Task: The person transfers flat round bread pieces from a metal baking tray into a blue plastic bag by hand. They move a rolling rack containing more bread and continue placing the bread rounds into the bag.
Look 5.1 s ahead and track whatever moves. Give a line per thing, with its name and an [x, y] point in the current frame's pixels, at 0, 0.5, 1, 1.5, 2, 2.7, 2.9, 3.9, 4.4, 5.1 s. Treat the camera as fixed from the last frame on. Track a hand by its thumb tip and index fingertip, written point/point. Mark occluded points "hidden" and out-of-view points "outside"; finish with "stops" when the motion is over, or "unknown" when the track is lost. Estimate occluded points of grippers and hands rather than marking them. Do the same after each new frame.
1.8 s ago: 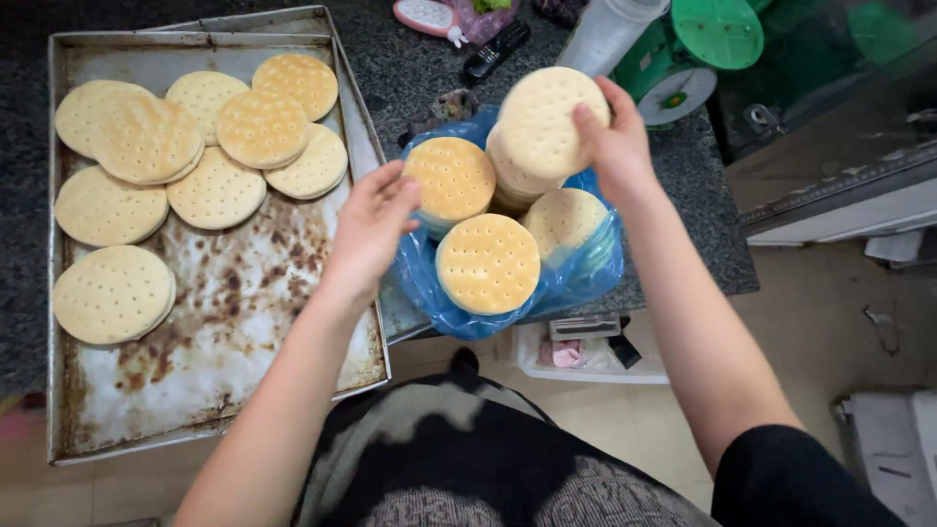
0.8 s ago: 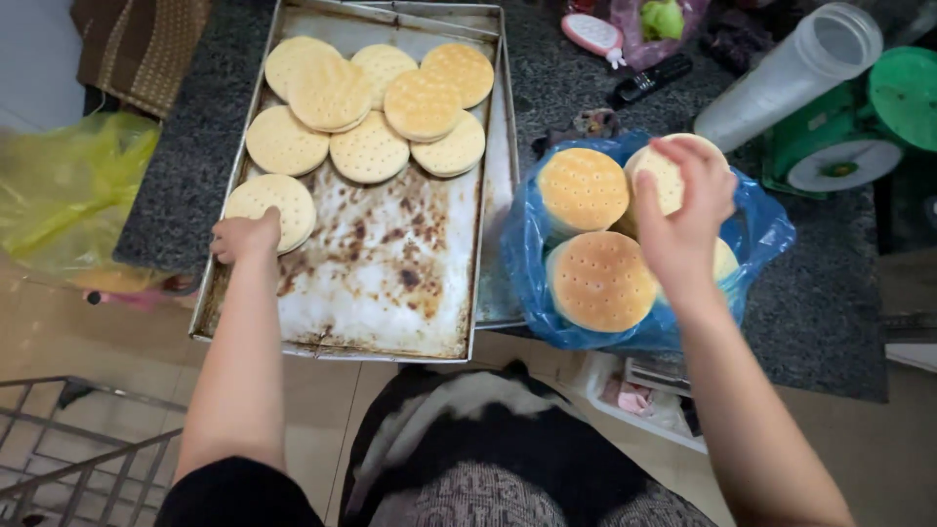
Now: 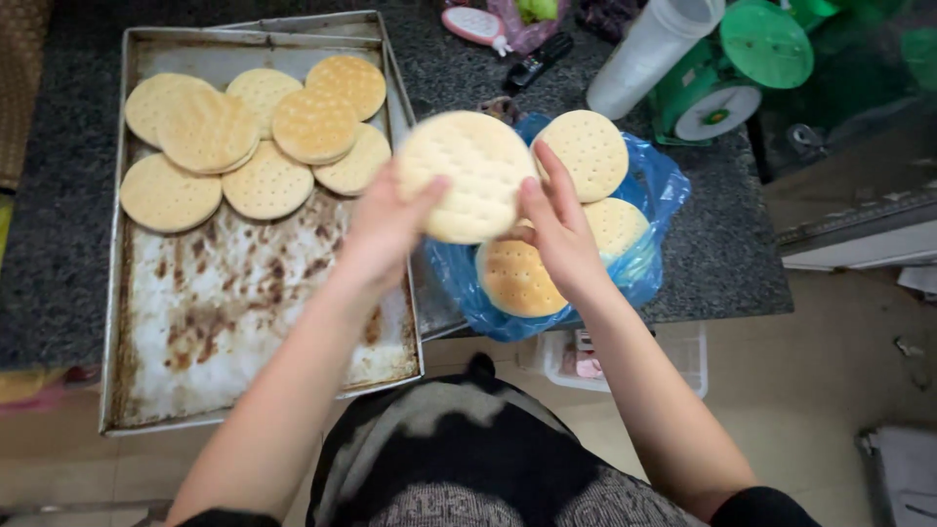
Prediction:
blue plastic bag: [564, 234] [564, 234] [564, 234] [564, 234] [564, 234] [574, 231] [578, 234] [591, 238] stops
pale round flatbread: [464, 176] [501, 174] [497, 172] [507, 179] stops
golden round flatbread: [315, 124] [315, 124] [315, 124] [315, 124] [319, 121] [649, 199] [661, 235] [686, 236] [655, 234] [655, 234]
left hand: [444, 182]/[423, 154] [477, 160]/[460, 145] [468, 145]/[448, 146] [389, 143]/[390, 150] [320, 130]/[298, 155] [625, 176]/[602, 137] [642, 218]/[624, 187] [529, 254]/[538, 240] [533, 308]/[553, 268] [361, 219]/[331, 205]
right hand: [527, 186]/[536, 146] [518, 166]/[541, 147] [492, 202]/[537, 147] [487, 211]/[540, 146] [570, 227]/[599, 195] [686, 257]/[724, 226] [690, 259]/[724, 228] [669, 252]/[672, 232] [612, 367]/[593, 371] [613, 300]/[601, 295]

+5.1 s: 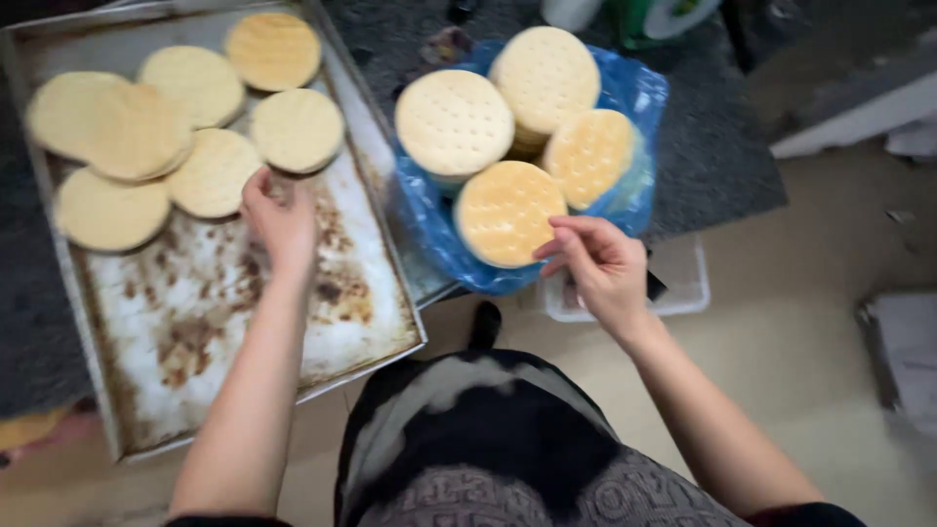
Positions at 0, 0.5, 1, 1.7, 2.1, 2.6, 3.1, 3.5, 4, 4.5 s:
blue plastic bag: [527, 168] [527, 168] [527, 168] [537, 178] [523, 172] [502, 149] [514, 127] [544, 143] [569, 115] [556, 113]
pale round flatbread: [214, 173] [228, 164] [445, 133] [462, 112] [455, 108] stops
pale round flatbread: [111, 208] [111, 208] [111, 208] [111, 208] [111, 208] [111, 208] [111, 208] [111, 208] [111, 208] [85, 213]
left hand: [295, 188]/[260, 177] [217, 172]/[218, 172] [416, 170]/[395, 148] [403, 157]/[411, 178] [396, 156]/[411, 171] [369, 126]/[370, 121] [361, 90]/[350, 71] [411, 191]/[384, 168] [203, 208]/[203, 209] [77, 207]/[86, 215]
right hand: [564, 234]/[552, 230] [541, 205]/[527, 210] [536, 156]/[545, 112] [480, 101]/[512, 68] [600, 10]/[621, 3] outside/[600, 6] outside [769, 74]/[786, 44] [737, 98]/[763, 73] [685, 94]/[696, 77]

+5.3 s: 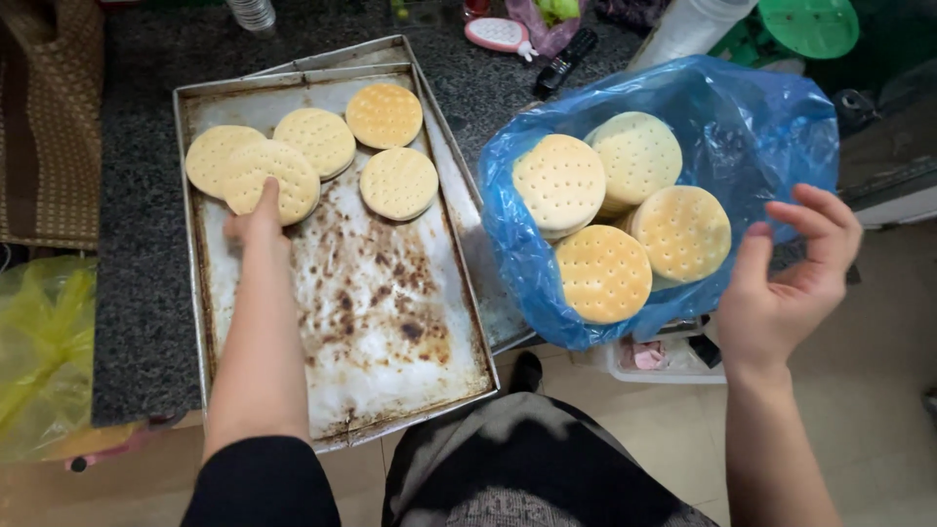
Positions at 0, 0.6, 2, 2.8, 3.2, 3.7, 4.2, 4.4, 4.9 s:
blue plastic bag: [651, 202] [651, 202] [671, 218] [714, 206] [714, 206] [714, 206] [714, 206] [714, 206] [735, 229]
pale round flatbread: [272, 181] [496, 131] [664, 144] [701, 153] stops
pale round flatbread: [398, 183] [398, 183] [398, 183] [389, 174] [642, 241] [635, 278] [670, 302] stops
pale round flatbread: [315, 142] [315, 142] [315, 142] [315, 142] [315, 142] [315, 142] [332, 150] [335, 139] [707, 181]
left hand: [268, 179]/[247, 190] [488, 161]/[437, 122] [513, 174]/[542, 182] [383, 168]/[364, 171] [591, 252]/[571, 231] [414, 191]/[401, 177] [337, 151]/[338, 161] [336, 135]/[333, 146] [652, 180]/[642, 175]
right hand: [758, 225]/[771, 212] [647, 208]/[663, 149] [684, 125]/[701, 115] [766, 222]/[804, 190] [694, 249]/[701, 205] [650, 269]/[678, 233] [717, 275]/[749, 244] [742, 272]/[767, 246] [825, 261]/[912, 233]

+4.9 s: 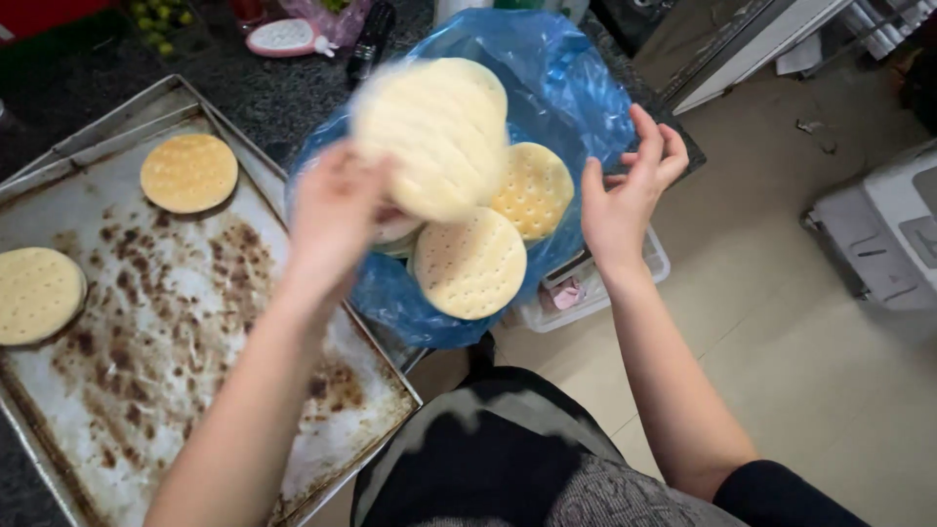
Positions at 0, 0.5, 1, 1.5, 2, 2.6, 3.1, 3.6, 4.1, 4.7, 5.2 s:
pale round flatbread: [430, 141] [533, 179] [543, 189] [535, 174] stops
pale round flatbread: [35, 296] [35, 296] [35, 296] [35, 296] [35, 296] [82, 257] [115, 237] [357, 187] [477, 253] stops
left hand: [386, 159]/[385, 153] [509, 162]/[505, 165] [525, 202]/[531, 180] [551, 211]/[553, 186] [88, 302]/[78, 302] [58, 274]/[78, 269] [105, 251]/[115, 266] [303, 257]/[305, 241] [417, 303]/[391, 301] [386, 291]/[329, 298] [303, 253]/[325, 252]
right hand: [589, 162]/[637, 110] [618, 180]/[645, 123] [610, 180]/[623, 136] [609, 174]/[637, 127] [570, 191]/[597, 156] [527, 209]/[540, 188] [502, 210]/[504, 199] [447, 205]/[444, 156] [475, 244]/[475, 193] [476, 240]/[457, 212] [472, 252]/[426, 220]

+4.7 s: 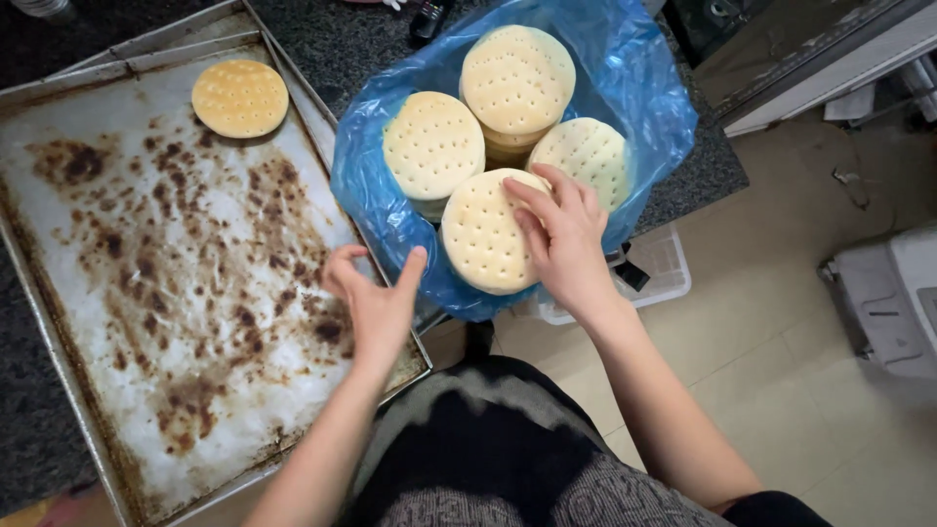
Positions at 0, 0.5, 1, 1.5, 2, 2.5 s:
pale round flatbread: [496, 230] [497, 234] [500, 253] stops
golden round flatbread: [240, 98] [240, 98] [241, 105] [248, 40] [562, 183] [641, 161]
left hand: [417, 254]/[362, 248] [337, 201]/[357, 205] [236, 114]/[240, 131] [228, 79]/[216, 72] [523, 204]/[512, 196] [569, 254]/[576, 209]
right hand: [521, 220]/[509, 188] [514, 230]/[479, 189] [509, 235]/[476, 201] [516, 219]/[488, 194] [611, 170]/[600, 143] [687, 151]/[687, 136]

